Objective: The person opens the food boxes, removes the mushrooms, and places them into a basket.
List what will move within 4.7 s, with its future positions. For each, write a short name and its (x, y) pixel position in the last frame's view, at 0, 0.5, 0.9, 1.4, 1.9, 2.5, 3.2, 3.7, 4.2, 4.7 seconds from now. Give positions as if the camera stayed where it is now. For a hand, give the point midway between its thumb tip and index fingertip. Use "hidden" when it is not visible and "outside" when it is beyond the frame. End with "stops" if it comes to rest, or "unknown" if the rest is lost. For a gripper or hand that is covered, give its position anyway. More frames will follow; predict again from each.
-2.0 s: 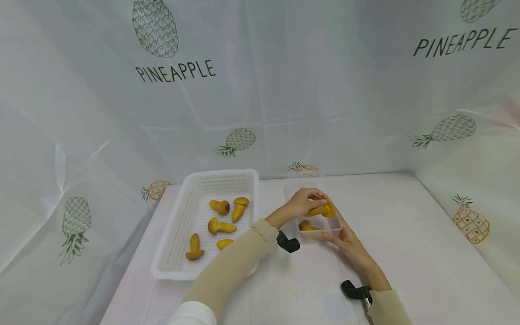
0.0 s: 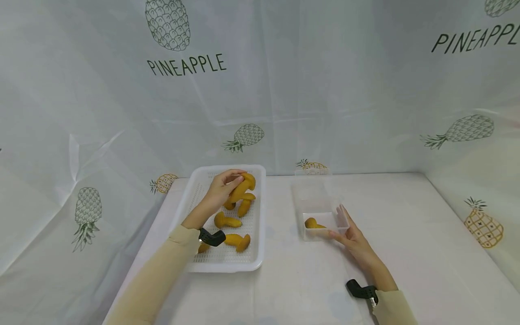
yellow mushroom with brown cap: (243, 186) (225, 195) (217, 202) (214, 208) (233, 231) stops
left hand: (245, 176) (225, 185) (219, 193) (214, 198) (226, 191) (258, 185) (285, 186) (313, 194) (329, 206) (338, 220)

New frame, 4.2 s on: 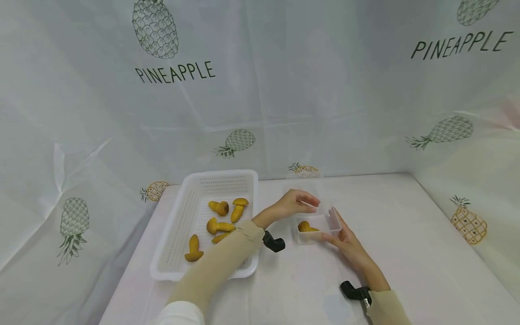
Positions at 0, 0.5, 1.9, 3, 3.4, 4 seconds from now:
yellow mushroom with brown cap: (308, 227) (308, 227) (308, 227) (310, 228) (317, 226) (314, 216)
left hand: (320, 209) (329, 222) (331, 236) (328, 236) (331, 230) (330, 215)

